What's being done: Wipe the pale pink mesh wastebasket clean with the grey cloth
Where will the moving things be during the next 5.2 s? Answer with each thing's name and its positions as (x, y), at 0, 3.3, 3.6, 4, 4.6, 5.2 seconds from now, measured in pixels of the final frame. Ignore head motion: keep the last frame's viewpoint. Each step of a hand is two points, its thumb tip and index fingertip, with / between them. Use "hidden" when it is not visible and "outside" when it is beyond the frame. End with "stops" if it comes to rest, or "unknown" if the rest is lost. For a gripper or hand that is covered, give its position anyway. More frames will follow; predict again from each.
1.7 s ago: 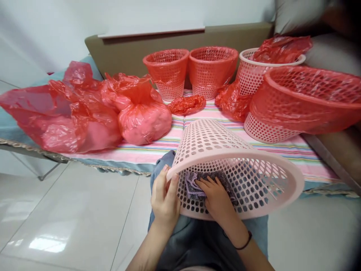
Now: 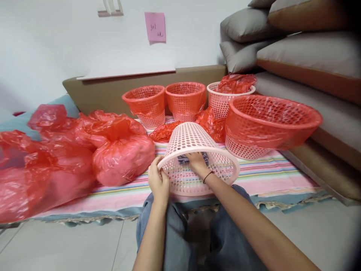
pale pink mesh wastebasket: (196, 156) (210, 151) stops
grey cloth: (192, 158) (195, 167) (198, 176) (203, 157) (192, 160) (193, 155)
left hand: (162, 168)/(163, 157) (180, 152)/(182, 149) (180, 153)/(182, 152) (181, 153)/(183, 154) (180, 154)/(182, 157) (178, 154)/(178, 150)
right hand: (190, 159)/(181, 151) (200, 171)/(193, 169) (201, 177)/(199, 177) (199, 145)/(199, 145) (189, 172)/(188, 151) (194, 165)/(190, 155)

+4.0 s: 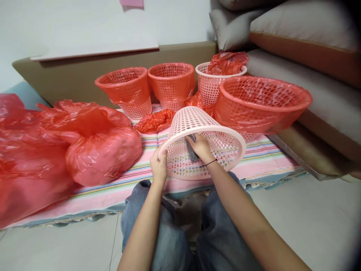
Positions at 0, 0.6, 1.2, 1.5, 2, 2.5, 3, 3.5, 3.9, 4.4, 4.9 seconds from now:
grey cloth: (192, 148) (181, 151) (181, 147) (188, 146) (183, 151) (186, 148) (191, 150) (183, 157) (192, 149) (195, 141) (188, 141)
left hand: (166, 147)/(169, 148) (166, 148)/(169, 150) (163, 148)/(164, 144) (188, 167)/(194, 159) (189, 155)/(179, 145) (189, 161)/(186, 145) (194, 167)/(198, 153) (178, 148)/(185, 149) (186, 156)/(188, 152) (166, 149)/(153, 136) (168, 150)/(169, 140)
right hand: (187, 136)/(188, 135) (179, 164)/(177, 142) (183, 157)/(179, 147) (188, 144)/(187, 140) (194, 141)/(186, 146) (181, 154)/(178, 145) (190, 144)/(186, 140) (186, 172)/(176, 157) (192, 152)/(187, 142) (189, 135)/(189, 129) unknown

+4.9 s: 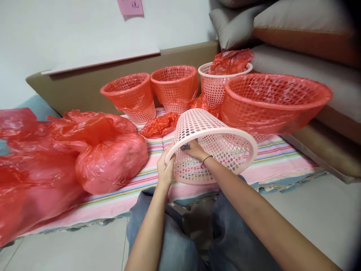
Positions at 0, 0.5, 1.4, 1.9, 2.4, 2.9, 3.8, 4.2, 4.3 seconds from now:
pale pink mesh wastebasket: (206, 145) (205, 143) (203, 143) (204, 143) (204, 144) (203, 144) (206, 143) (218, 146) (219, 147)
grey cloth: (195, 145) (188, 145) (198, 175) (206, 146) (194, 149) (195, 167) (203, 147) hidden hidden
left hand: (176, 155)/(176, 146) (176, 156)/(173, 147) (173, 158)/(171, 150) (174, 158)/(171, 149) (174, 163)/(172, 150) (173, 165)/(172, 153) (175, 165)/(175, 153) (187, 172)/(186, 154) (187, 173)/(187, 154)

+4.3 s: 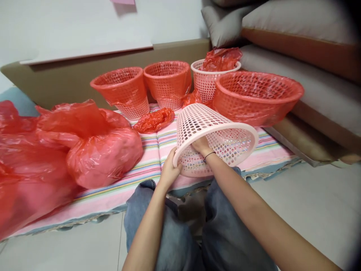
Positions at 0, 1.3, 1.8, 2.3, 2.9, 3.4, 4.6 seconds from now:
pale pink mesh wastebasket: (210, 139) (207, 139) (206, 139) (207, 140) (202, 141) (202, 140) (197, 141)
grey cloth: hidden (189, 146) (193, 168) (194, 188) (194, 139) (192, 141) (197, 186)
left hand: (181, 164)/(181, 147) (181, 165)/(180, 150) (180, 164)/(178, 151) (183, 163)/(179, 153) (176, 153)/(169, 138) (173, 152)/(172, 137) (168, 150)/(168, 150)
right hand: (189, 138)/(187, 128) (185, 150)/(183, 149) (202, 178)/(185, 172) (200, 194)/(189, 192) (197, 147)/(188, 136) (188, 145)/(184, 135) (200, 186)/(190, 176)

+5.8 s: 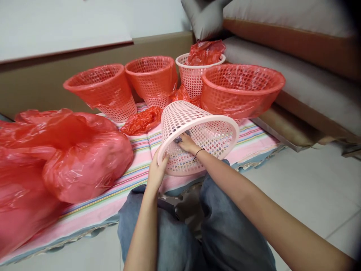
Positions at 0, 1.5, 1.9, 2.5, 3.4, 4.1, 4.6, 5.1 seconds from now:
pale pink mesh wastebasket: (193, 137) (189, 139) (186, 138) (189, 138) (189, 138) (188, 138) stops
grey cloth: hidden (177, 149) (181, 162) (192, 181) (182, 151) (196, 182) (185, 140) (175, 145)
left hand: (168, 154)/(165, 145) (158, 153)/(153, 144) (155, 152)/(147, 146) (158, 153)/(150, 147) (159, 155)/(156, 149) (158, 154)/(155, 151) (158, 156)/(154, 151) unknown

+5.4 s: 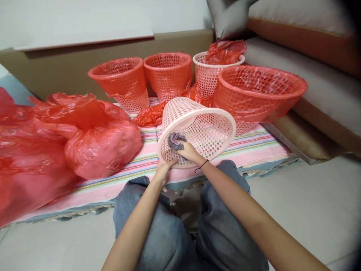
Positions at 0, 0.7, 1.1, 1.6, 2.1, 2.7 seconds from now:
pale pink mesh wastebasket: (192, 132) (183, 134) (186, 133) stops
grey cloth: (177, 142) (176, 148) (187, 143) (181, 153) (189, 156) (188, 155)
left hand: (179, 157)/(174, 149) (155, 146)/(152, 138) (157, 150)/(158, 136) (161, 150)/(164, 133) stops
right hand: (175, 150)/(170, 141) (180, 158)/(172, 148) (189, 151)/(181, 144) (194, 160)/(178, 153) (201, 168)/(186, 160) (198, 164)/(185, 159)

